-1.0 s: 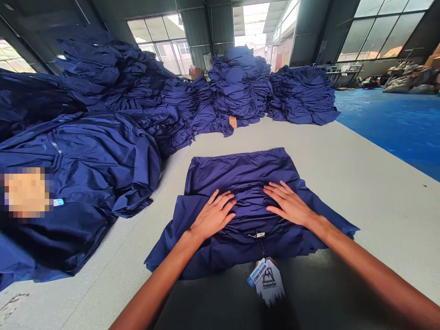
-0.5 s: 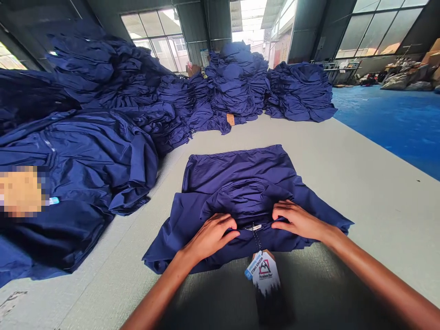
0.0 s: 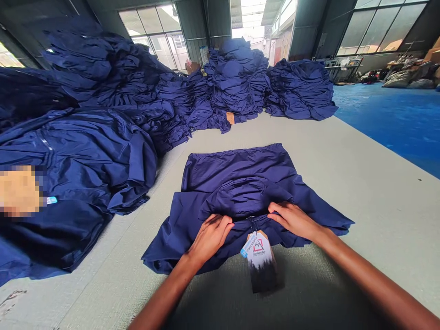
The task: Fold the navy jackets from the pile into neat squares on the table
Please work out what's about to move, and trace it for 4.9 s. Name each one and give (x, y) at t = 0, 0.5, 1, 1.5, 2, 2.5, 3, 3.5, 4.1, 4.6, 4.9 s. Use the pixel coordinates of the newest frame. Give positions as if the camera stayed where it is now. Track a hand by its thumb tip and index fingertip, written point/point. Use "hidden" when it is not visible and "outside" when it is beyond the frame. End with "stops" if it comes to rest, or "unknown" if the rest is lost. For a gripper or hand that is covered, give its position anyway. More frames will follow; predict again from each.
navy jacket with hang tag: (246, 207) (248, 207) (247, 208) (247, 208) (247, 209) (245, 209) (242, 209) (241, 214) (245, 202) (248, 217) (251, 225)
left hand: (233, 225)/(231, 226) (237, 231)/(244, 216) (235, 242)/(238, 228) (257, 292)/(262, 270) (251, 301)/(258, 282) (225, 245)/(225, 222) (191, 171)/(191, 168) (198, 160)/(198, 155) (169, 161)/(164, 163) (145, 224)/(150, 217) (157, 267)/(164, 258)
right hand: (269, 217)/(270, 218) (270, 221)/(264, 207) (277, 235)/(270, 222) (268, 265)/(269, 270) (275, 268)/(280, 274) (281, 232)/(276, 208) (282, 163)/(281, 161) (271, 150)/(273, 146) (303, 129)/(305, 125) unknown

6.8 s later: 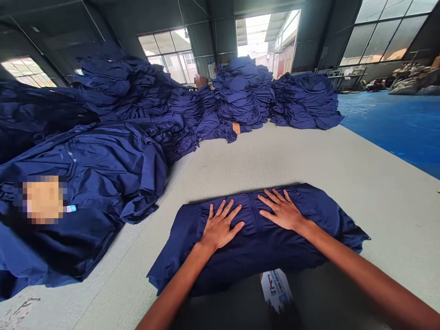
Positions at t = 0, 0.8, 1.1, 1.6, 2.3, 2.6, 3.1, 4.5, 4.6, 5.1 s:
left hand: (243, 224)/(241, 207) (248, 219)/(245, 202) (213, 225)/(211, 208) (224, 240)/(224, 219) (270, 289)/(277, 278) (270, 291)/(275, 284) (260, 274)/(271, 256) (264, 326)/(274, 316) (267, 329)/(277, 323) (226, 243)/(225, 224)
right hand: (261, 213)/(258, 197) (282, 202)/(280, 190) (305, 203)/(304, 190) (298, 217)/(292, 199) (300, 285)/(281, 275) (302, 288)/(278, 279) (304, 313)/(285, 301) (301, 314)/(288, 301) (300, 317)/(288, 303) (287, 233)/(286, 210)

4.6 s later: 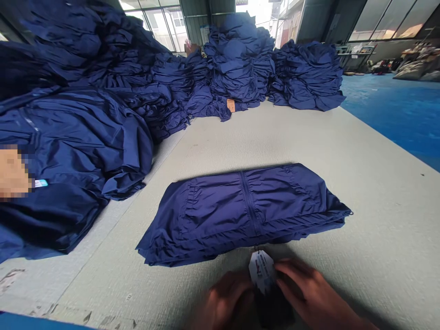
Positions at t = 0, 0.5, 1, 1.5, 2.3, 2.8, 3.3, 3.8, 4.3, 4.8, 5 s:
navy jacket with hang tag: (246, 211) (245, 211) (244, 214) (243, 213) (244, 211) (248, 223) (247, 244) (246, 239) (246, 238) (247, 235) (247, 234)
left hand: (248, 293)/(258, 287) (213, 219)/(213, 201) (204, 198)/(201, 183) (185, 194)/(178, 183) (180, 253)/(191, 237) (132, 246)/(153, 227) (179, 201)/(183, 202) (221, 202)/(230, 184) (236, 188)/(238, 179) (242, 186)/(242, 188) (246, 186)/(245, 185)
right hand: (279, 281)/(270, 271) (274, 210)/(275, 188) (279, 187)/(280, 173) (293, 180)/(299, 166) (310, 225)/(296, 216) (348, 204)/(328, 199) (302, 169)/(300, 171) (271, 197)/(255, 178) (250, 183)/(243, 183) (249, 168)/(253, 177) (249, 168)/(249, 172)

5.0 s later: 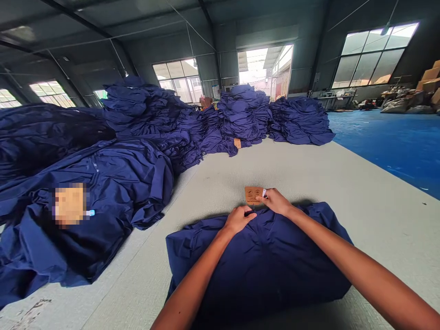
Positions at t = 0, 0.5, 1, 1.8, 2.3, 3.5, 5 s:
left hand: (256, 215)/(254, 214) (249, 218)/(251, 212) (253, 233)/(258, 230) (251, 232)/(257, 230) (251, 234)/(256, 229) (251, 219)/(257, 220) (260, 225)/(264, 219)
right hand: (256, 198)/(257, 201) (267, 228)/(252, 221) (265, 222)/(260, 221) (267, 230)/(266, 231) (266, 234)/(265, 234) (260, 215)/(261, 221) (262, 228)/(267, 236)

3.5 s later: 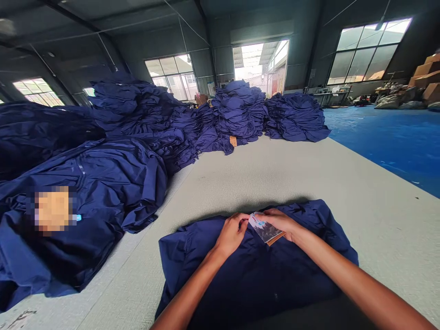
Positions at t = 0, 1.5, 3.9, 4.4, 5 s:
navy jacket with hang tag: (254, 264) (254, 265) (272, 270) (277, 239) (294, 155)
left hand: (247, 220)/(253, 219) (256, 225)/(261, 219) (193, 247)/(186, 237) (204, 225)/(197, 215) (250, 168)/(245, 161)
right hand: (256, 214)/(257, 221) (258, 227)/(264, 236) (325, 224)/(318, 212) (323, 214)/(322, 218) (333, 157)/(333, 163)

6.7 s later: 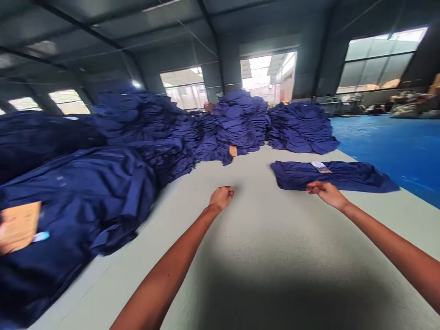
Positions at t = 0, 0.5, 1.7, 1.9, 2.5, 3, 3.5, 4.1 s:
navy jacket with hang tag: (72, 211) (24, 237) (16, 260) (31, 264) outside (161, 299) (215, 290) (260, 268)
left hand: (231, 193)/(234, 195) (65, 233)/(73, 222) (57, 214)/(69, 211) (61, 222)/(71, 219) outside/(195, 309) (154, 270)/(150, 252) (207, 247)/(212, 240) (198, 213)/(203, 203)
right hand: (313, 188)/(307, 187) (173, 198)/(174, 199) unknown

